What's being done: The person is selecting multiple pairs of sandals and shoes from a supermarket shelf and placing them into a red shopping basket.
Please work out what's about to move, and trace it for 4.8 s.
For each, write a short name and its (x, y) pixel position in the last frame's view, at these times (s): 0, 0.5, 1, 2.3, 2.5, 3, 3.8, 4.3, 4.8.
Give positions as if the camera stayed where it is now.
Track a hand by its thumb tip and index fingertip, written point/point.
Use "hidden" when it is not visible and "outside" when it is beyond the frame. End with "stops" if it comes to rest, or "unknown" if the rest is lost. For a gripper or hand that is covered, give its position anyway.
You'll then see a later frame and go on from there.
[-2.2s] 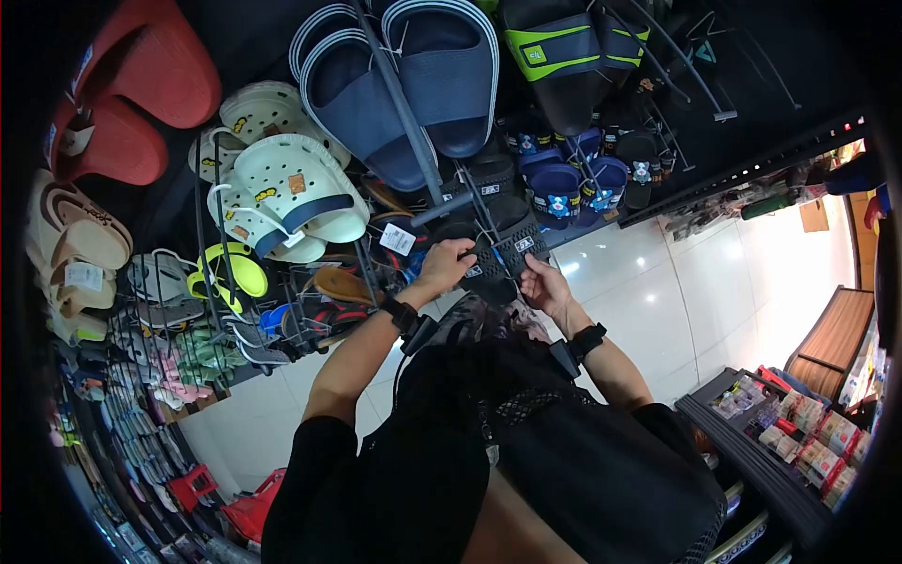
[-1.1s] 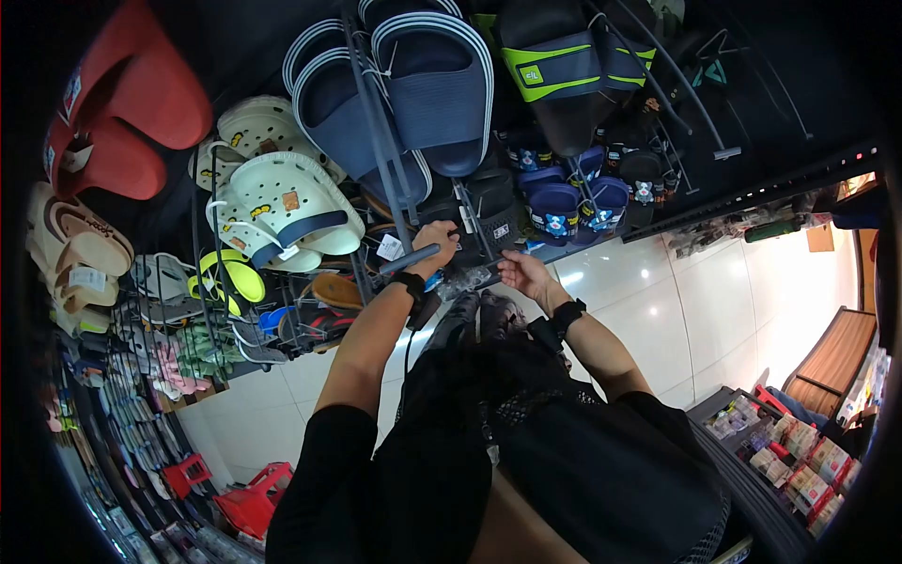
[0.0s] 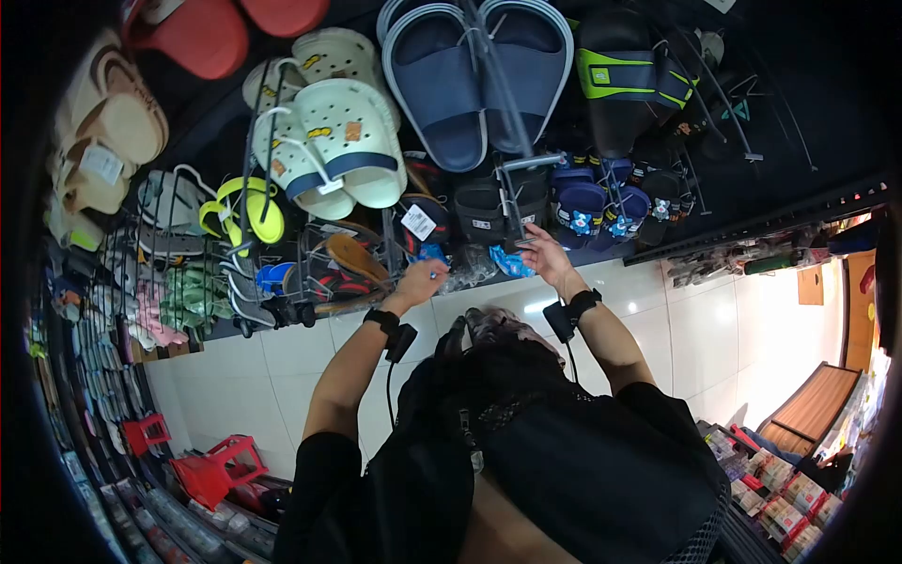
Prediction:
left hand: (443, 272)/(442, 267) (352, 406)/(354, 404) (380, 495)/(380, 494) (320, 487)/(323, 486) (315, 486)/(319, 485) (277, 491)/(279, 490) (223, 471)/(226, 470) (207, 460)/(208, 459) (176, 449)/(177, 449)
right hand: (529, 235)/(524, 224) (488, 309)/(485, 311) (443, 403)/(450, 402) (294, 366)/(300, 364) (285, 369)/(290, 366) (260, 396)/(264, 393) (194, 389)/(197, 389) (180, 390)/(181, 386) (165, 394)/(166, 394)

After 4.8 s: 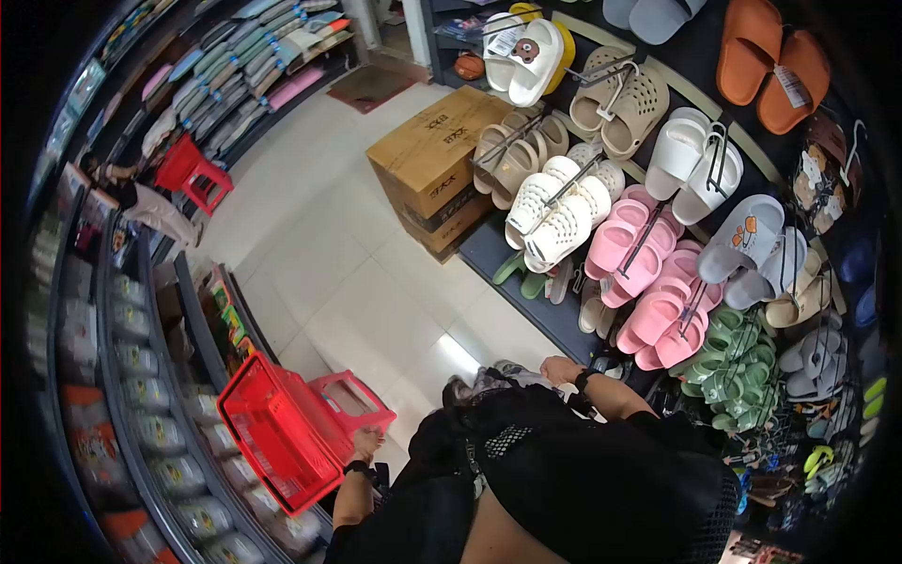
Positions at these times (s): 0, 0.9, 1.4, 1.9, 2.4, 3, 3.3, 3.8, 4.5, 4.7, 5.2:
white slides with brown bear faces: (521, 56) (521, 56) (521, 56) (528, 51) (504, 55) (487, 58) (483, 60) (498, 89) (477, 249) (450, 295) (354, 470)
left hand: (380, 425)/(382, 426) (373, 192)/(376, 196) (399, 108)/(402, 109) (393, 83)/(397, 86) (432, 51)/(444, 48) (440, 31)/(456, 32) (442, 30)/(460, 33) (456, 53)/(468, 58) (452, 170)/(475, 187) (431, 215)/(453, 235) (328, 433)/(343, 456)
right hand: (550, 376)/(547, 375) (473, 90)/(478, 80) (495, 31)/(509, 33) (496, 25)/(494, 25) (484, 27)/(475, 28) (461, 45)/(464, 46) (463, 45)/(483, 45) (487, 78)/(483, 86) (440, 239)/(450, 235) (407, 292)/(418, 285) (311, 472)/(325, 468)

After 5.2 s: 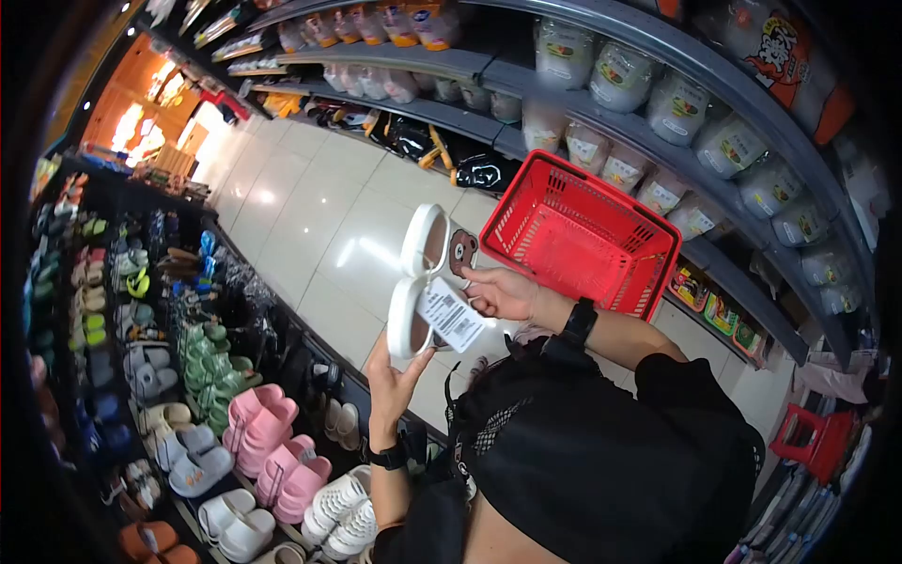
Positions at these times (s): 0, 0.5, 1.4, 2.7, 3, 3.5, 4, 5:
white slides with brown bear faces: (434, 282) (539, 188) (567, 201) (571, 213) stops
left hand: (426, 347)/(405, 325) (450, 218)/(442, 186) (433, 252)/(422, 233) (450, 299)/(436, 283) (440, 330)/(425, 315) (425, 444)/(408, 432) (424, 546)/(411, 541) (308, 555)/(301, 557)
right hand: (467, 265)/(455, 277) (565, 182)/(553, 179) (578, 203)/(569, 194) (580, 208)/(568, 201) (580, 217)/(561, 224) (557, 218)/(551, 227) (377, 385)/(389, 388) (259, 535)/(248, 529)

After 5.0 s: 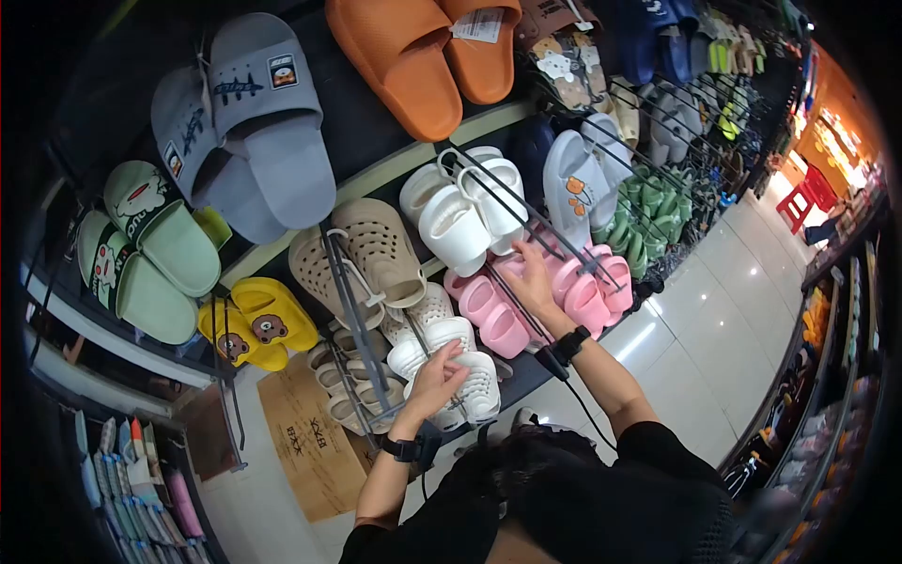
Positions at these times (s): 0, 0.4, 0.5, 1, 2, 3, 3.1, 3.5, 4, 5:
plain white slides on a hanger: (475, 216) (479, 212) (481, 212) (499, 237) (556, 325) (646, 491) (668, 515) outside outside outside
left hand: (467, 370)/(458, 341) (476, 335)/(463, 309) (477, 327)/(462, 300) (493, 282)/(478, 261) (516, 382)/(514, 366) (639, 485)/(642, 475) (676, 505)/(675, 502) outside unknown
right hand: (504, 265)/(517, 243) (489, 230)/(506, 210) (494, 226)/(506, 206) (520, 241)/(528, 219) (566, 353)/(588, 327) (636, 527)/(664, 515) (658, 546)/(684, 535) outside outside outside

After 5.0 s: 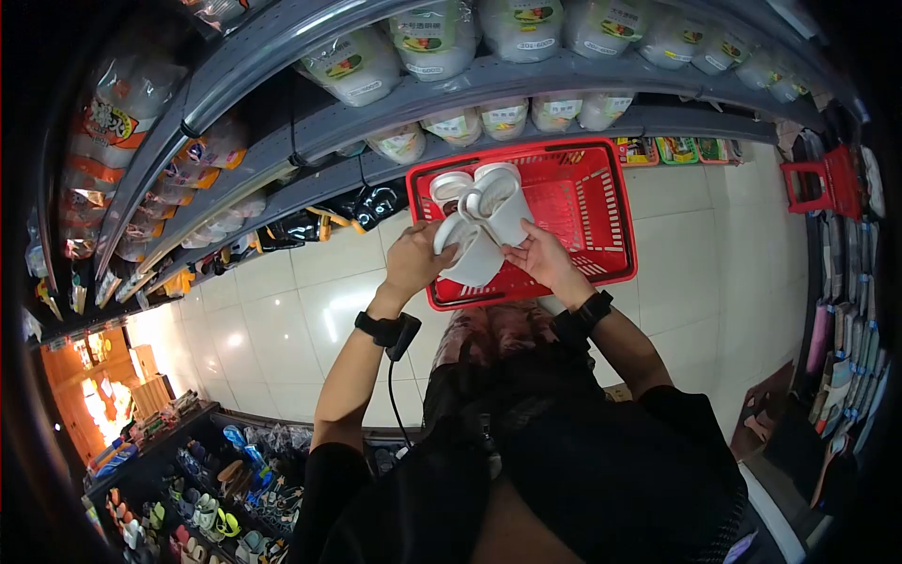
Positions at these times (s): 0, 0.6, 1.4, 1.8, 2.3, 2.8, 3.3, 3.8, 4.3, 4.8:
plain white slides on a hanger: (482, 228) (488, 235) (487, 233) (501, 241) stops
left hand: (457, 241)/(445, 215) (458, 234)/(444, 228) (448, 249)/(445, 224) (430, 300)/(429, 293) (465, 429)/(463, 424) (513, 466)/(512, 462) (472, 490)/(471, 486) (470, 534)/(470, 531) outside outside
right hand: (526, 218)/(510, 224) (513, 230)/(508, 232) (511, 231)/(508, 234) (512, 232)/(506, 236) (524, 294)/(522, 297) (456, 348)/(456, 347) (396, 414)/(398, 410) (381, 506)/(385, 503) outside outside

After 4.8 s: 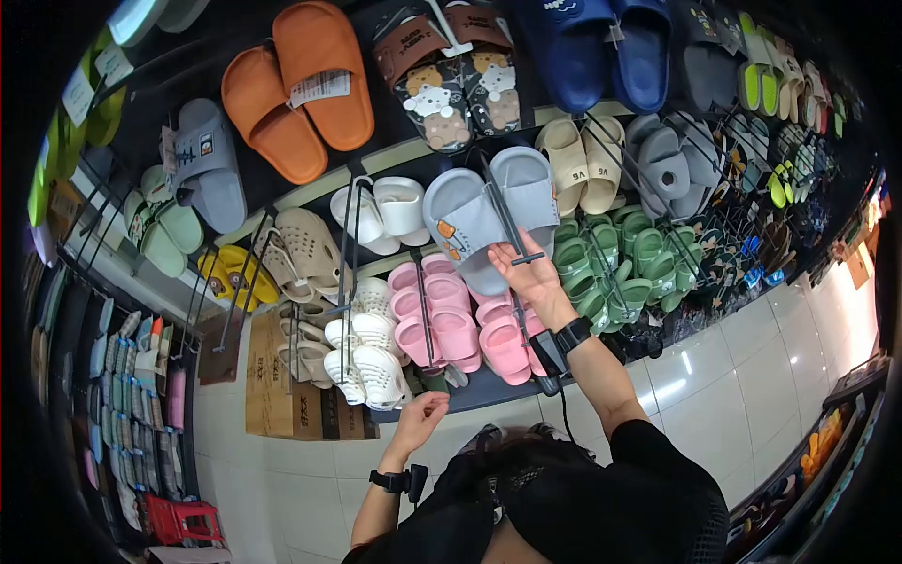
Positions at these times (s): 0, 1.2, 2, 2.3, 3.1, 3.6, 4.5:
gray-blue slides with orange cartoon print: (492, 219) (548, 452) outside outside outside outside hidden
left hand: (445, 405)/(446, 395) (490, 451)/(489, 448) outside outside outside outside (574, 451)/(571, 448)
right hand: (522, 229)/(509, 232) (559, 482)/(554, 475) outside outside outside outside (636, 561)/(640, 557)

